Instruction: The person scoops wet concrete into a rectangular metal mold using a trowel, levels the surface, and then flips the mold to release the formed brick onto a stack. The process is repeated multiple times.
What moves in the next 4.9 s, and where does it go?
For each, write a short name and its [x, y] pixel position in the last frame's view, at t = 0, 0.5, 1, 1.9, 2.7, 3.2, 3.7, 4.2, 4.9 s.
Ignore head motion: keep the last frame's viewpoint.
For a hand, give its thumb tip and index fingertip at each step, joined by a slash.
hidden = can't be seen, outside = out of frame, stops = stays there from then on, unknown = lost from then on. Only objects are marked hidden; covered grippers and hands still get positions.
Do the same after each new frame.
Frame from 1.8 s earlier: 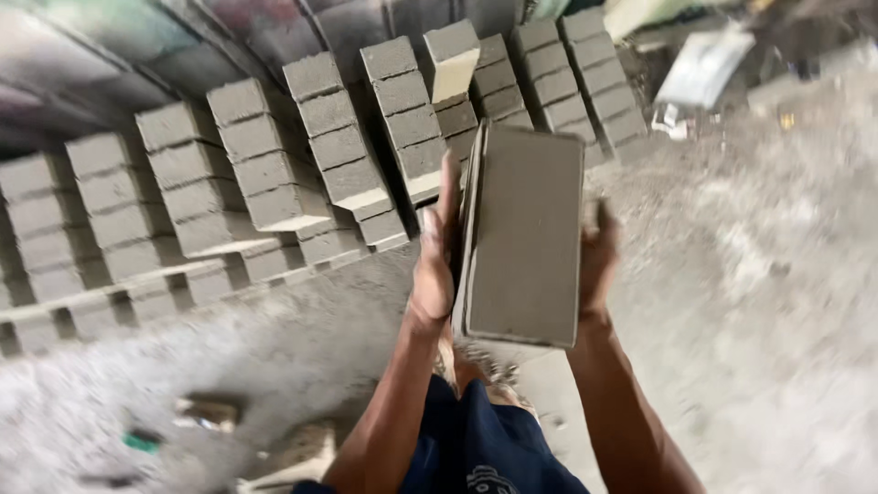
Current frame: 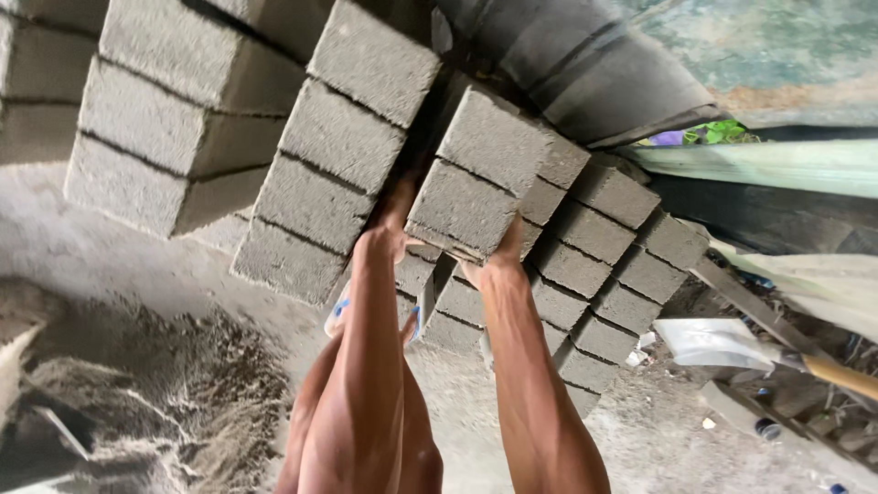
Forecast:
black riveted base plate: [446, 248] [449, 283] [160, 483] outside outside outside outside [14, 450] outside
left hand: [366, 205]/[400, 226] [398, 276]/[405, 257] outside outside outside outside outside outside outside
right hand: [500, 202]/[472, 191] [443, 299]/[454, 292] outside outside outside outside outside outside outside

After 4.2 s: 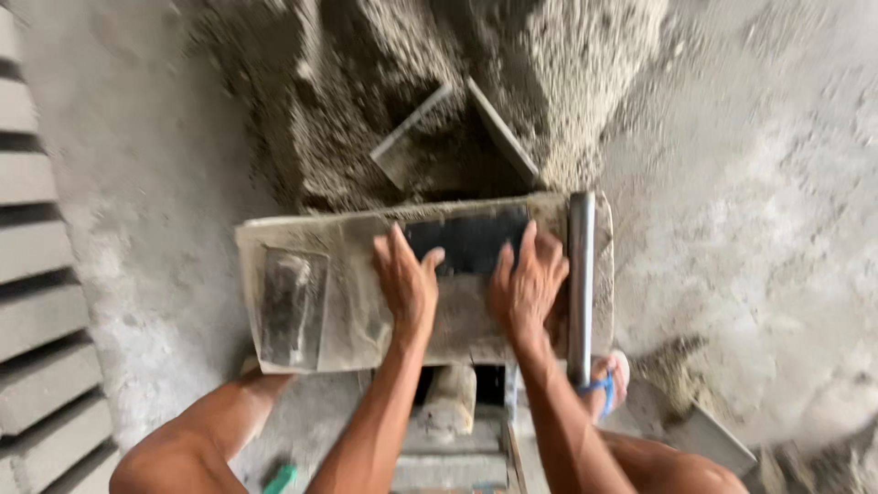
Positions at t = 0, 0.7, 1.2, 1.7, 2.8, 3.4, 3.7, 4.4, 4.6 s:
black riveted base plate: [466, 240] [423, 321] [419, 325] [443, 313] [446, 294] stops
rectangular metal mold with handles: [450, 403] [450, 403] [450, 403] [450, 403] [454, 430] [447, 298] stops
flat metal scraper: [414, 134] [414, 134] [414, 134] [414, 134] [414, 134] [414, 134] [414, 134] [443, 96] outside
flat metal scraper: [502, 132] [502, 132] [502, 132] [502, 132] [502, 132] [502, 132] [502, 132] [507, 56] outside
left hand: [443, 263]/[395, 236] [374, 374]/[370, 381] [366, 413]/[362, 395] [372, 410]/[381, 381] [311, 409]/[315, 401] [294, 266]/[306, 269] [333, 167]/[284, 105] [422, 98]/[419, 100] outside
right hand: [503, 257]/[528, 233] [438, 363]/[428, 366] [462, 412]/[461, 386] [495, 390]/[492, 370] [583, 405]/[574, 435] [559, 250]/[562, 237] [418, 192]/[400, 140] [527, 68]/[531, 67] outside

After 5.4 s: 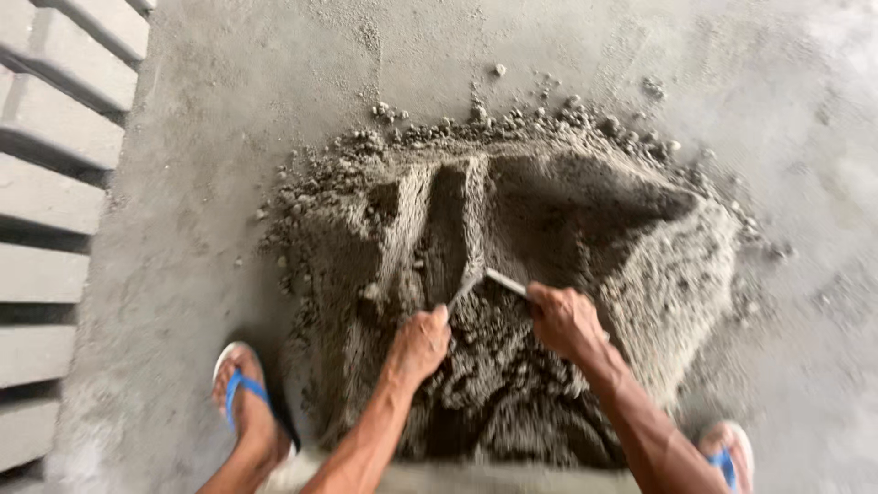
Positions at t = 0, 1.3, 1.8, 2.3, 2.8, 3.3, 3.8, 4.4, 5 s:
flat metal scraper: [464, 292] [458, 367] outside outside [510, 479] outside outside outside outside
flat metal scraper: [509, 284] [629, 362] [667, 493] outside outside outside outside outside outside
left hand: [446, 335]/[445, 337] [448, 489]/[447, 460] outside outside outside outside outside outside outside
right hand: [536, 317]/[538, 320] [626, 443]/[607, 444] outside outside outside outside outside outside outside

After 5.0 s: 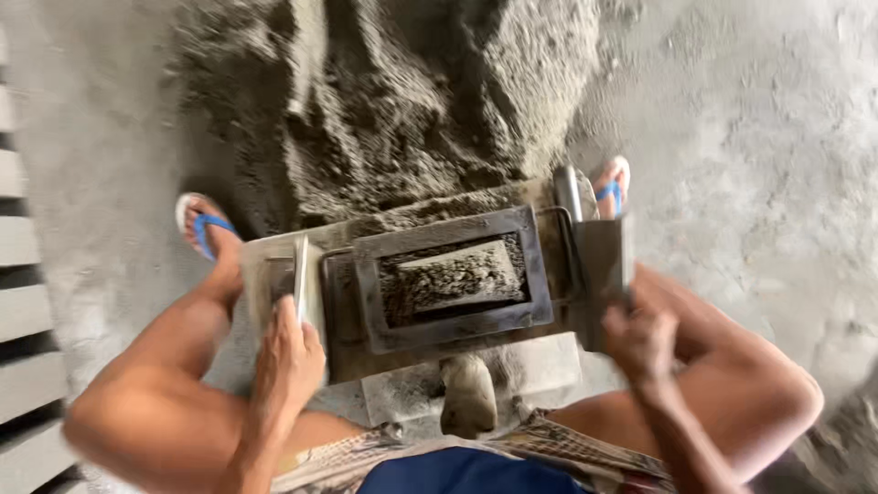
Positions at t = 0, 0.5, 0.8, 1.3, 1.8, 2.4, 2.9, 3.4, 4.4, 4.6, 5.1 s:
flat metal scraper: [291, 280] [427, 106] [423, 138] [420, 148] stops
flat metal scraper: [604, 277] [469, 92] [482, 120] [489, 127] stops
wooden tamper block with handle: hidden hidden hidden hidden hidden [250, 441] [160, 369] [482, 269] [452, 261] [456, 268] [456, 259]
steel pipe: [571, 213] [571, 213] [571, 213] [571, 213] [571, 213] [571, 213] [571, 213] [582, 253] [515, 359] [528, 388] [559, 295]
left hand: [301, 323]/[291, 300] [409, 140]/[404, 125] [394, 140]/[390, 139] [327, 273]/[332, 281] [160, 345]/[166, 329] [256, 429]/[240, 424] [151, 408]/[105, 356] [532, 304]/[505, 257] [424, 332]/[400, 257] stops
right hand: [612, 298]/[616, 305] [493, 116]/[496, 107] [510, 142]/[518, 139] [568, 256]/[571, 242] [298, 279]/[311, 279] [168, 439]/[179, 424] [380, 296]/[368, 268] [562, 233]/[585, 226] [491, 302]/[497, 326] [514, 370]/[512, 381] [507, 323]/[521, 306]

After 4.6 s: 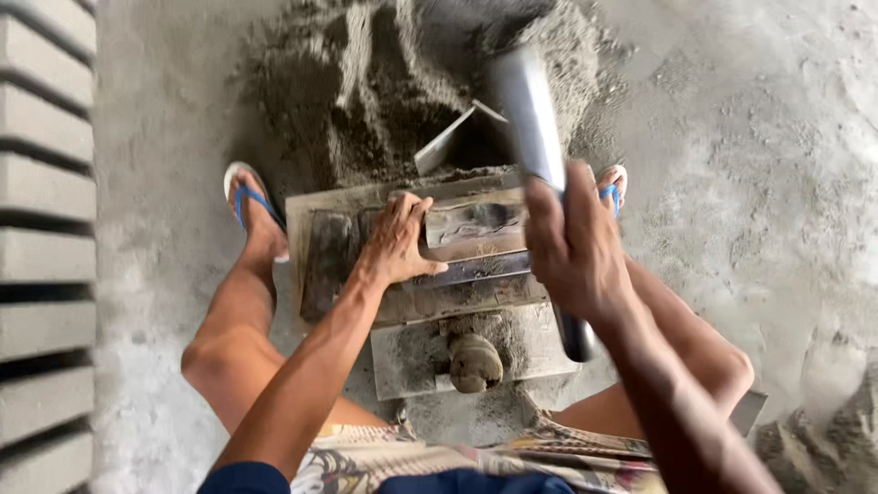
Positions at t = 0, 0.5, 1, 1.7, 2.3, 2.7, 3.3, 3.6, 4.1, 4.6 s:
wooden tamper block with handle: [473, 225] [474, 216] [471, 224] [471, 237] [483, 227] [421, 219] [240, 394] [256, 402] stops
steel pipe: [543, 199] [565, 186] [564, 216] [528, 305] [557, 220] [564, 217] stops
left hand: [440, 280]/[429, 210] [446, 276]/[428, 206] [448, 279]/[431, 209] [443, 273]/[431, 208] [499, 254]/[484, 211] [429, 251]/[414, 209] [234, 417]/[199, 395] [216, 325]/[188, 310] [432, 227]/[405, 192] [604, 213]/[611, 205]
right hand: [532, 207]/[531, 200] [524, 207]/[533, 217] [575, 222]/[549, 231] [516, 256]/[508, 284] [587, 243]/[585, 230] [460, 240]/[431, 201] [222, 419]/[199, 398] [204, 346]/[170, 335] [466, 220]/[463, 182] [673, 194]/[690, 168]

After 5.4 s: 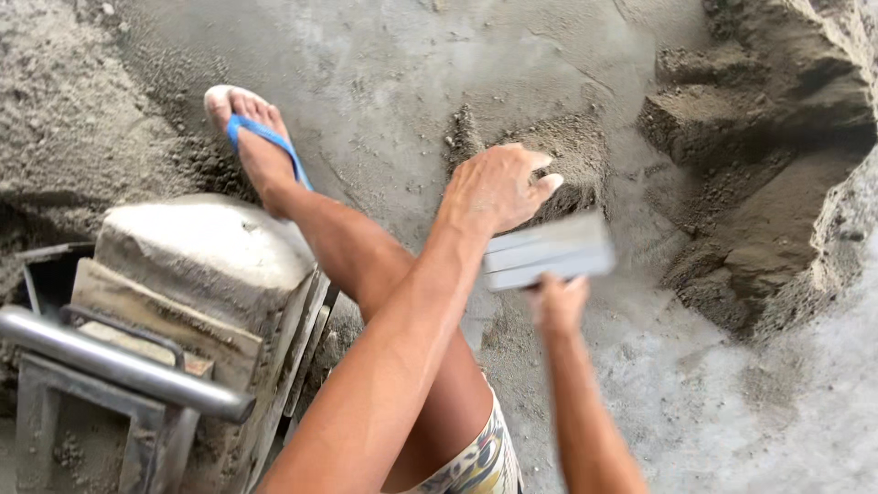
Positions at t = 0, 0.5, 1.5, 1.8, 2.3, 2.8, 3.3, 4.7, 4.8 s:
wide metal smoothing trowel: [549, 252] [528, 225] outside outside outside [34, 468] outside outside [7, 428]
left hand: [555, 183]/[550, 165] [513, 150]/[507, 139] outside outside outside outside outside outside outside
right hand: [545, 273]/[572, 267] [521, 227]/[530, 232] outside outside outside [56, 467]/outside outside [5, 392]/[7, 345] [1, 415]/[1, 375]

